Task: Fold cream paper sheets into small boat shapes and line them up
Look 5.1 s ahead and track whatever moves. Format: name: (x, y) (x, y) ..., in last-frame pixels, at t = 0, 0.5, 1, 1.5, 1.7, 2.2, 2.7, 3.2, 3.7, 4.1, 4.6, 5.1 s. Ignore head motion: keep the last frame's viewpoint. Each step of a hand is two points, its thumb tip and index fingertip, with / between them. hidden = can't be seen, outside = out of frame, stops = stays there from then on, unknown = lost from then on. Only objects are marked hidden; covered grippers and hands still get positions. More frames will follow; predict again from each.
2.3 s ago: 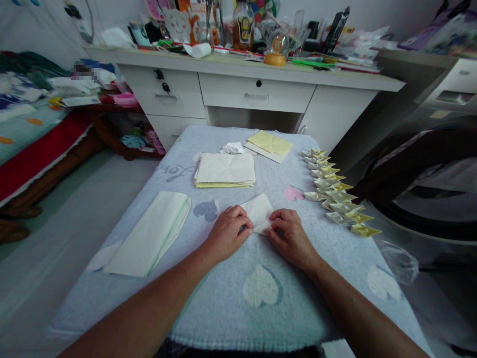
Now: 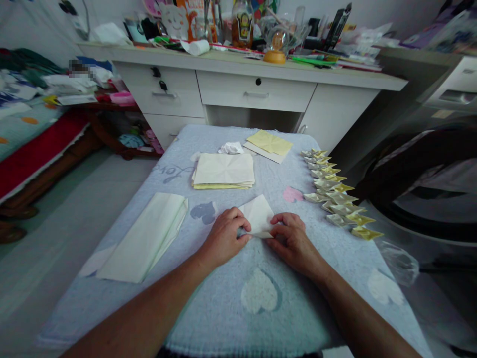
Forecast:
left hand: (248, 234)/(250, 232) (249, 232)/(250, 233) (251, 231)/(250, 232) (250, 230)/(249, 232) (250, 230)/(249, 231) (242, 226)/(251, 220) (253, 230)/(251, 222) (250, 230)/(256, 223) (247, 231)/(265, 225) stops
right hand: (270, 240)/(269, 240) (269, 234)/(273, 239) (270, 231)/(272, 238) (270, 231)/(274, 239) (269, 230)/(274, 238) (269, 230)/(275, 239) (270, 230)/(275, 239) (270, 230)/(275, 238) (270, 230)/(273, 229) (270, 230)/(271, 231) (259, 231)/(272, 223) (287, 238)/(291, 220)

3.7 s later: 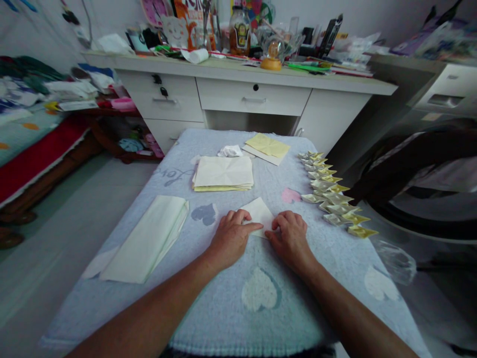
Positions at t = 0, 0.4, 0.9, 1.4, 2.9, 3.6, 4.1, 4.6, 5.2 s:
cream paper sheet: (258, 216) (258, 216) (258, 215) (263, 219) (259, 215) (255, 228) (253, 235) stops
left hand: (246, 232)/(264, 226) (246, 232)/(265, 226) (247, 231)/(264, 227) (246, 231)/(263, 228) (248, 214)/(249, 214) (245, 218)/(246, 211) (246, 221)/(250, 217) (249, 239)/(250, 219) (241, 229)/(246, 231)
right hand: (269, 231)/(272, 230) (269, 230)/(270, 231) (259, 232)/(271, 223) (286, 238)/(289, 220) (267, 214)/(264, 205) (275, 211)/(270, 202) (259, 225)/(262, 209) (259, 228)/(253, 222) (260, 231)/(251, 224)

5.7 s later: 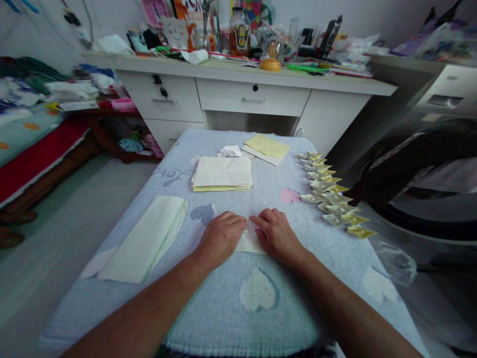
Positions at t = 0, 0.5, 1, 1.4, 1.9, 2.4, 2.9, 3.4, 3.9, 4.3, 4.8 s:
left hand: (244, 229)/(245, 234) (245, 230)/(246, 234) (244, 231)/(247, 233) (244, 234)/(243, 235) (244, 235)/(244, 236) (244, 238)/(246, 237) (243, 238)/(245, 237) (235, 244)/(240, 239) (216, 254)/(226, 250) (235, 231)/(238, 233) (245, 227)/(249, 220)
right hand: (258, 230)/(249, 221) (257, 230)/(246, 217) (257, 230)/(245, 219) (258, 230)/(246, 220) (257, 230)/(247, 221) (256, 232)/(243, 220) (255, 231)/(246, 219) (255, 232)/(247, 220) (254, 232)/(247, 219) (255, 233)/(246, 220) (261, 226)/(264, 214)

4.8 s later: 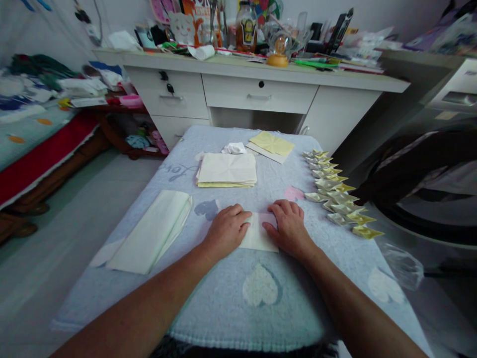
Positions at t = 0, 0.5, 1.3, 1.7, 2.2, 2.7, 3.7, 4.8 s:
right hand: (265, 223)/(267, 211) (270, 215)/(269, 214) (266, 223)/(262, 219) (267, 229)/(259, 227) (266, 229)/(258, 231) (266, 231)/(258, 233) (265, 234)/(259, 234) (265, 235)/(258, 234)

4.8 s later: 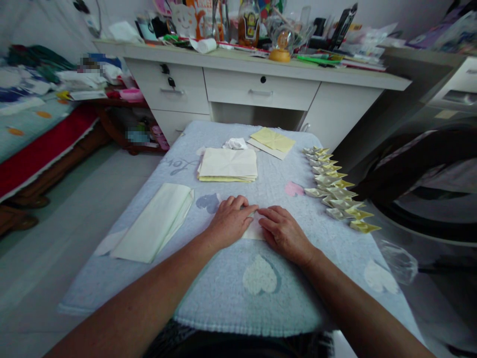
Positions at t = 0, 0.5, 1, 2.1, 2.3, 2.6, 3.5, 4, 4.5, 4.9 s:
cream paper sheet: (254, 228) (255, 227) (258, 226) (254, 224) (254, 225) (251, 224) (258, 211) (250, 220) (255, 218) (254, 218)
left hand: (250, 219)/(259, 209) (251, 219)/(259, 210) (246, 219)/(258, 209) (248, 216)/(257, 201) (249, 216)/(257, 200) (253, 209)/(251, 208) (246, 200)/(244, 204) (249, 202)/(245, 200) (252, 221)/(254, 215) (250, 235)/(255, 218)
right hand: (265, 228)/(258, 228) (266, 230)/(258, 227) (277, 243)/(266, 234) (262, 222)/(267, 216) (262, 223)/(265, 218) (261, 216)/(264, 210) (272, 207)/(267, 201) (269, 213)/(267, 214) (264, 229)/(258, 216) (262, 232)/(255, 217)

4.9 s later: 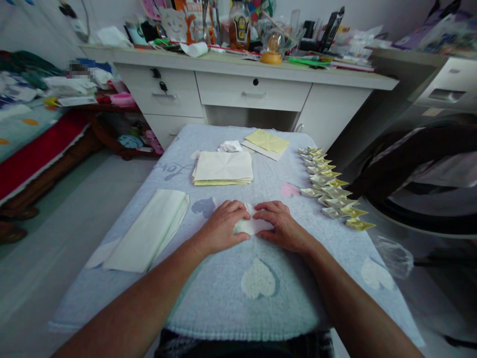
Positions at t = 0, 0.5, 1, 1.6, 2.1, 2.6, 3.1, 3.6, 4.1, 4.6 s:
left hand: (247, 238)/(252, 221) (246, 228)/(246, 229) (247, 227)/(248, 230) (244, 222)/(239, 228) (242, 223)/(235, 227) (239, 223)/(251, 223) (236, 226)/(253, 225) (228, 220)/(231, 220) (238, 226)/(233, 216) (229, 226)/(233, 217)
right hand: (259, 234)/(252, 220) (261, 225)/(254, 223) (259, 226)/(258, 228) (261, 219)/(264, 220) (264, 218)/(269, 219) (269, 217)/(272, 217) (262, 219)/(257, 220) (248, 223)/(253, 223) (244, 224)/(253, 221) (260, 222)/(268, 206)

